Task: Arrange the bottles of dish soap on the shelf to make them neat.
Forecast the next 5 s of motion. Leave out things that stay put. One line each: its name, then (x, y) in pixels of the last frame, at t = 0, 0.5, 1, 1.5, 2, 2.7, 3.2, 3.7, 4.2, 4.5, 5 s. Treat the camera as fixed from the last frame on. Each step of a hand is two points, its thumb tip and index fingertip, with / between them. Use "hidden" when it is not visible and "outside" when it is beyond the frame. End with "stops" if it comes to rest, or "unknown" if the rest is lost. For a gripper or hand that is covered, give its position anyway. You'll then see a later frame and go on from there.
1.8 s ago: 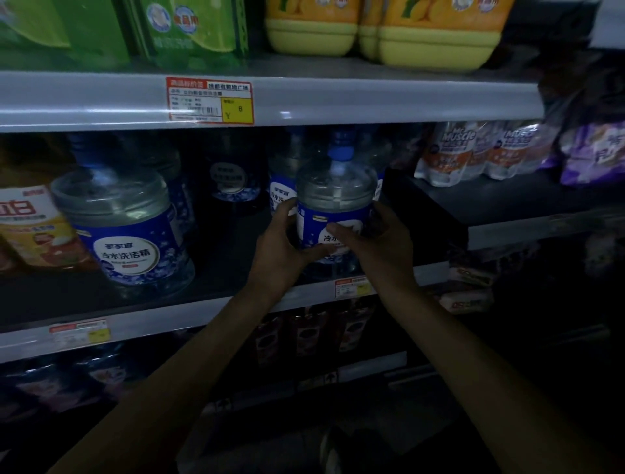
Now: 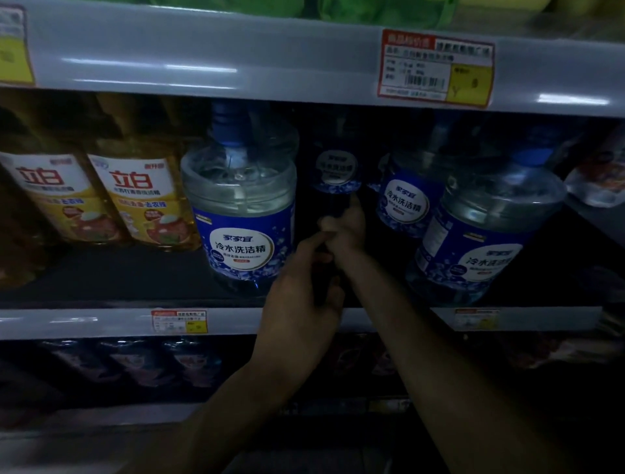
clear dish soap pump bottle with blue label: (483, 233) (483, 233) (483, 233) (483, 233) (477, 230) (403, 218) (349, 199) (348, 189) (342, 182) stops
left hand: (329, 287)/(329, 231) (330, 296)/(338, 242) (334, 295)/(341, 244) (350, 272)/(337, 236) (468, 268)/(437, 222) (399, 260)/(373, 221) (356, 257)/(343, 220) (360, 231)/(339, 203) (357, 220)/(331, 194) (359, 219)/(326, 195) (399, 246)/(371, 211)

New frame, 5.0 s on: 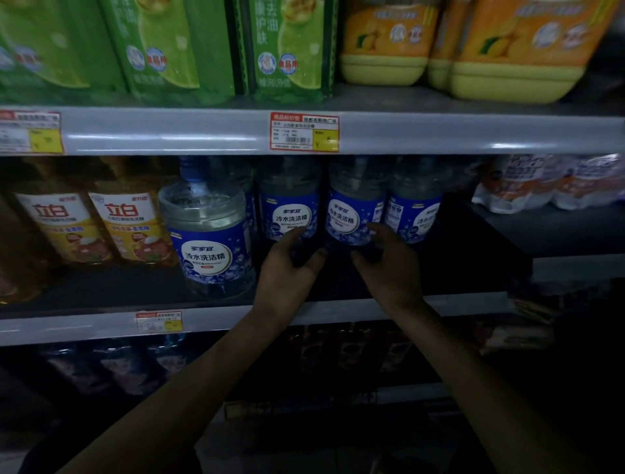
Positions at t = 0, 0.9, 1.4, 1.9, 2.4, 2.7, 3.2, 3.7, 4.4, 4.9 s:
clear dish soap pump bottle with blue label: (354, 203) (348, 203) (350, 203) (368, 230) (424, 246) (472, 238) (473, 229) stops
left hand: (325, 248)/(307, 224) (322, 235)/(322, 220) (317, 241)/(317, 223) (354, 258)/(345, 213) (426, 278)/(398, 229) (466, 268)/(432, 223) (467, 254)/(444, 213) (457, 269)/(441, 232) (337, 256)/(329, 233) (328, 260)/(322, 235)
right hand: (352, 252)/(366, 224) (330, 231)/(358, 224) (325, 229)/(363, 218) (354, 270)/(375, 227) (410, 282)/(430, 246) (456, 278)/(480, 243) (466, 266)/(484, 235) (472, 263)/(494, 240) (342, 253)/(356, 227) (334, 236)/(346, 213)

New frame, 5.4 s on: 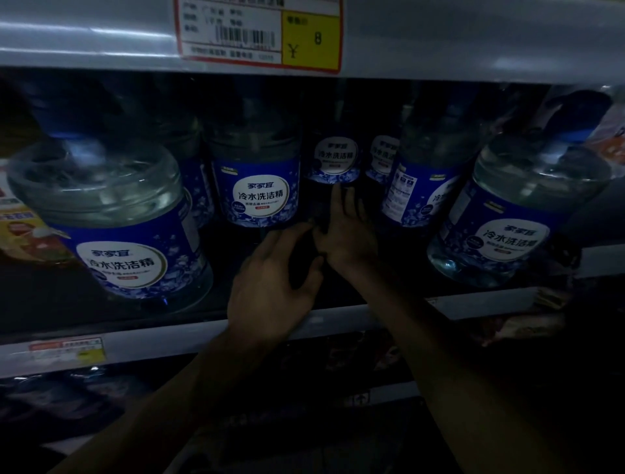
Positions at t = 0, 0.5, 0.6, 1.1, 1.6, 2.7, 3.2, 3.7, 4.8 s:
clear dish soap pump bottle with blue label: (516, 212) (516, 212) (516, 212) (516, 212) (516, 212) (460, 240) (369, 195) (355, 181) (347, 170)
left hand: (316, 261)/(310, 219) (312, 259)/(305, 219) (312, 258)/(305, 220) (326, 254)/(317, 217) (457, 247)/(440, 203) (467, 282)/(415, 203) (365, 235)/(322, 182) (340, 218)/(313, 179) (349, 219)/(325, 189)
right hand: (311, 218)/(340, 182) (311, 216)/(348, 180) (312, 217)/(342, 181) (345, 238)/(353, 194) (501, 235)/(521, 206) (431, 278)/(474, 219) (346, 245)/(392, 182) (341, 232)/(378, 179) (347, 245)/(360, 183)

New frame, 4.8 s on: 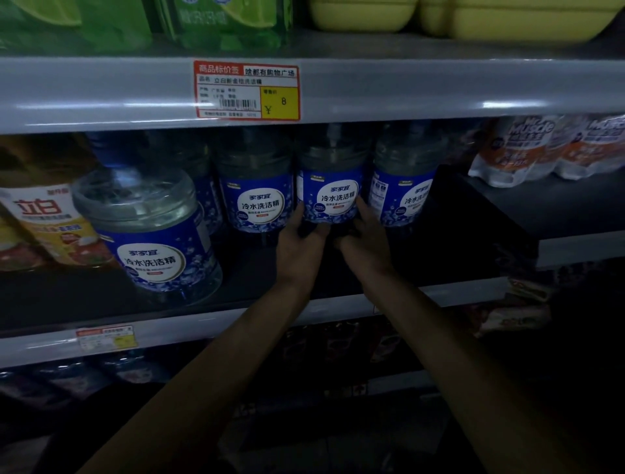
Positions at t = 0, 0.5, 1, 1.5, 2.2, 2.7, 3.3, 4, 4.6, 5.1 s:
clear dish soap pump bottle with blue label: (331, 182) (332, 180) (332, 181) (331, 181) (354, 184) stops
clear dish soap pump bottle with blue label: (404, 183) (404, 183) (404, 183) (404, 183) (404, 183) (407, 182) (406, 187) (342, 215) (311, 212) (309, 213)
left hand: (333, 222)/(315, 198) (329, 229)/(310, 202) (323, 232)/(310, 203) (331, 231)/(311, 199) (358, 250)/(355, 229) (397, 219)/(386, 193) (409, 213)/(381, 191) (331, 241)/(305, 223) (304, 248)/(277, 225) (387, 261)/(368, 228)
right hand: (335, 245)/(345, 192) (338, 248)/(349, 199) (336, 252)/(350, 203) (335, 255)/(349, 202) (397, 250)/(401, 228) (407, 235)/(421, 211) (405, 234)/(419, 198) (344, 264)/(366, 216) (327, 256)/(347, 214) (378, 236)/(391, 220)

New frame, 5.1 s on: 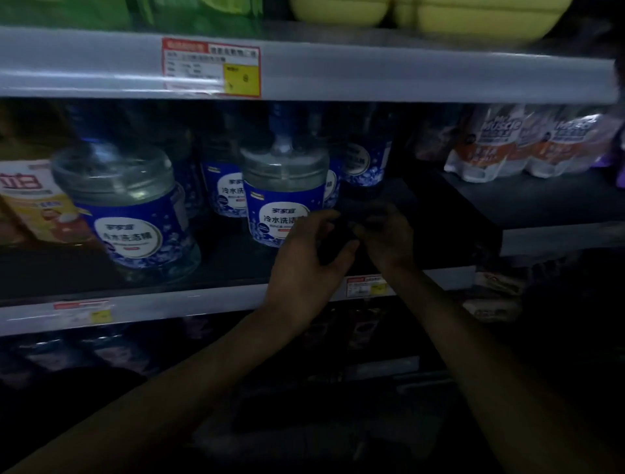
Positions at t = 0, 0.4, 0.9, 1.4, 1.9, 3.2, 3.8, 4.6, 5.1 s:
left hand: (354, 242)/(338, 212) (366, 230)/(359, 206) (363, 235)/(361, 210) (370, 246)/(371, 222) (374, 243)/(365, 224) (375, 240)/(364, 201) (378, 236)/(364, 201) (386, 217)/(383, 181) (256, 234)/(237, 210)
right hand: (353, 223)/(367, 209) (358, 203)/(377, 191) (364, 186)/(380, 176) (378, 205)/(380, 184) (371, 202)/(375, 179) (374, 209)/(381, 175) (373, 214)/(371, 184) (387, 235)/(386, 193) (312, 252)/(333, 203)

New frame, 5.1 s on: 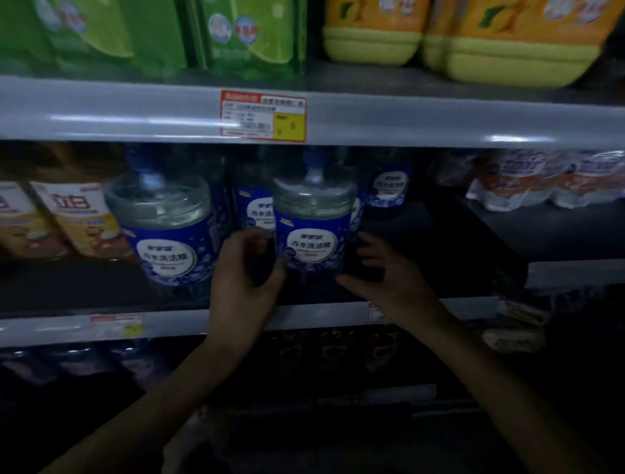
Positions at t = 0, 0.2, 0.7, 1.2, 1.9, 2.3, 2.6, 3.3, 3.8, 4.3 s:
clear dish soap pump bottle with blue label: (356, 200) (356, 200) (356, 200) (356, 200) (356, 200) (356, 200) (356, 200) (336, 196) stops
clear dish soap pump bottle with blue label: (313, 223) (314, 222) (321, 226) (410, 236) (405, 203) (401, 195) stops
left hand: (286, 259)/(269, 235) (310, 251)/(284, 220) (322, 255)/(296, 216) (400, 264)/(371, 217) (392, 239)/(380, 226) (394, 232)/(385, 212) (383, 240)/(380, 216) (332, 244)/(311, 213) (296, 252)/(295, 223) (282, 250)/(247, 209)
right hand: (338, 278)/(358, 230) (316, 266)/(336, 230) (312, 274)/(342, 225) (395, 278)/(434, 231) (399, 244)/(429, 220) (403, 231)/(424, 210) (407, 238)/(421, 212) (344, 254)/(351, 211) (330, 252)/(328, 222) (294, 253)/(289, 209)

